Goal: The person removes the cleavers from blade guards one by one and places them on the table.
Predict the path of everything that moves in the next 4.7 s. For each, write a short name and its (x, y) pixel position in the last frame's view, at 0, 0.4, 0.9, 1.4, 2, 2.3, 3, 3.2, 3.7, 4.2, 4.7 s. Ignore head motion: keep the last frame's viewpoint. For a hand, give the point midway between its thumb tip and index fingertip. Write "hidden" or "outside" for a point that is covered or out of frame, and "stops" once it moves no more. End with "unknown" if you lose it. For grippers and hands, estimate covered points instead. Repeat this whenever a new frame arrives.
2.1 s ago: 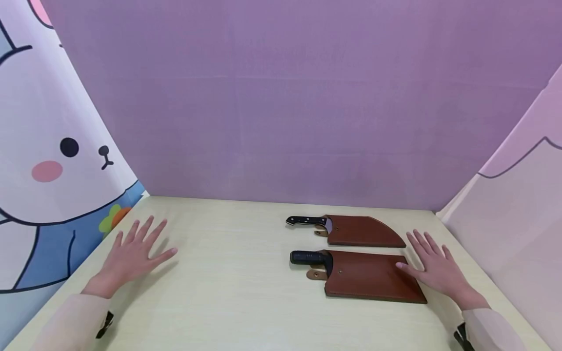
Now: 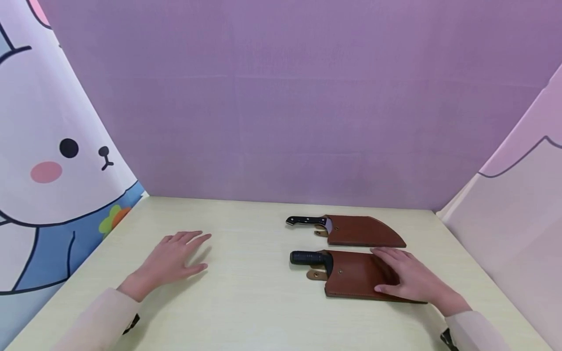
left hand: (206, 251) (217, 253) unknown
right hand: (373, 269) (367, 272) (359, 273) (356, 275) stops

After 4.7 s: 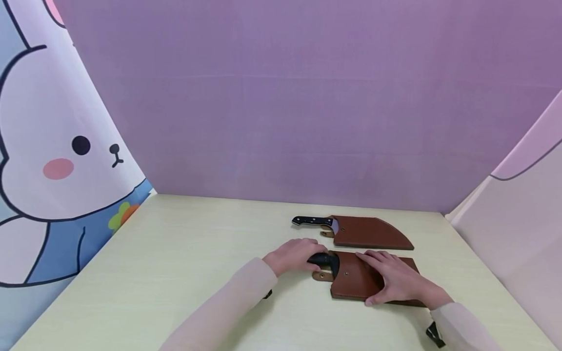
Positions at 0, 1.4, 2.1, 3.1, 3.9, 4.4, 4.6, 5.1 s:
left hand: (322, 265) (321, 261) (320, 260) (314, 261) (309, 260) (304, 261) (302, 261) (298, 262)

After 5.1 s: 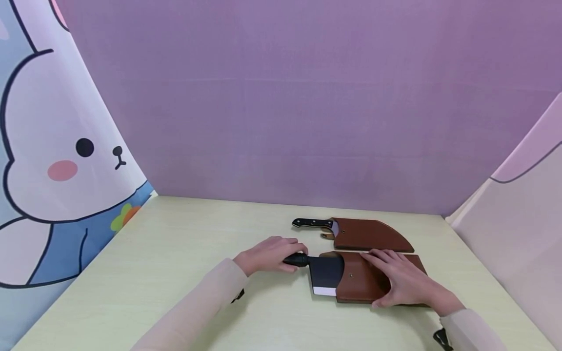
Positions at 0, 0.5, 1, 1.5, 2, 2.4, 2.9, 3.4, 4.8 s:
dark rectangular cleaver with black handle: (326, 270) (324, 271) (323, 270) (322, 270) (319, 271) (315, 269) (312, 270) (309, 269) (298, 266)
rectangular brown leather blade guard: (376, 279) (380, 279) (382, 279) (384, 279) (388, 280) (391, 279) (395, 279) (397, 280) (405, 281)
left hand: (300, 264) (298, 263) (297, 262) (295, 262) (290, 261) (287, 261) (284, 261) (280, 260) (269, 258)
right hand: (364, 279) (369, 280) (372, 279) (374, 279) (377, 280) (379, 280) (384, 280) (385, 280) (394, 282)

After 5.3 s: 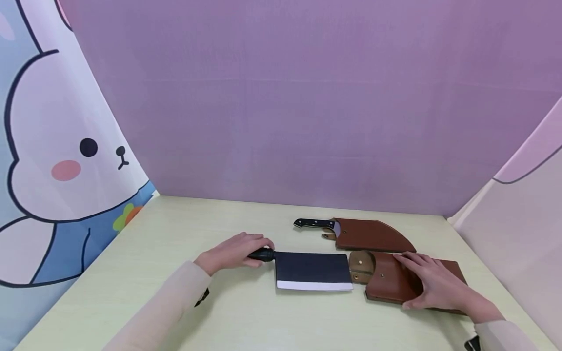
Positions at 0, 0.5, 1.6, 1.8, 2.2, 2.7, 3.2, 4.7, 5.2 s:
dark rectangular cleaver with black handle: (295, 267) (286, 265) (263, 266) (259, 268) (256, 268) (255, 268) (256, 269) (264, 266) (264, 266)
rectangular brown leather blade guard: (407, 281) (402, 280) (389, 282) (386, 282) (381, 281) stops
left hand: (266, 258) (256, 259) (233, 262) (230, 263) (226, 263) (226, 261) (227, 263) (240, 257) (262, 253)
right hand: (396, 281) (392, 281) (378, 282) (375, 282) (369, 281) (367, 282) (367, 282) (369, 268) (366, 255)

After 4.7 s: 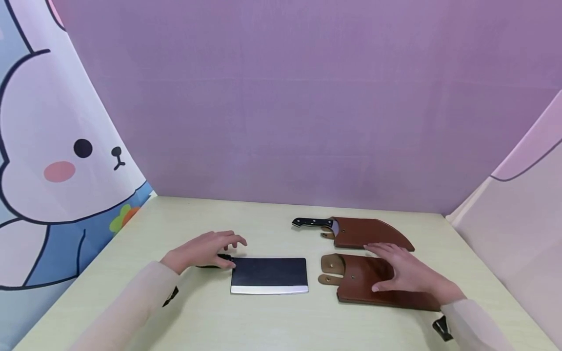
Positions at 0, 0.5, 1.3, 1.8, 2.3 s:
left hand: (238, 257) (260, 253) (288, 236) (298, 226) (301, 224)
right hand: (367, 267) (364, 254) (364, 238) (361, 234) (358, 233)

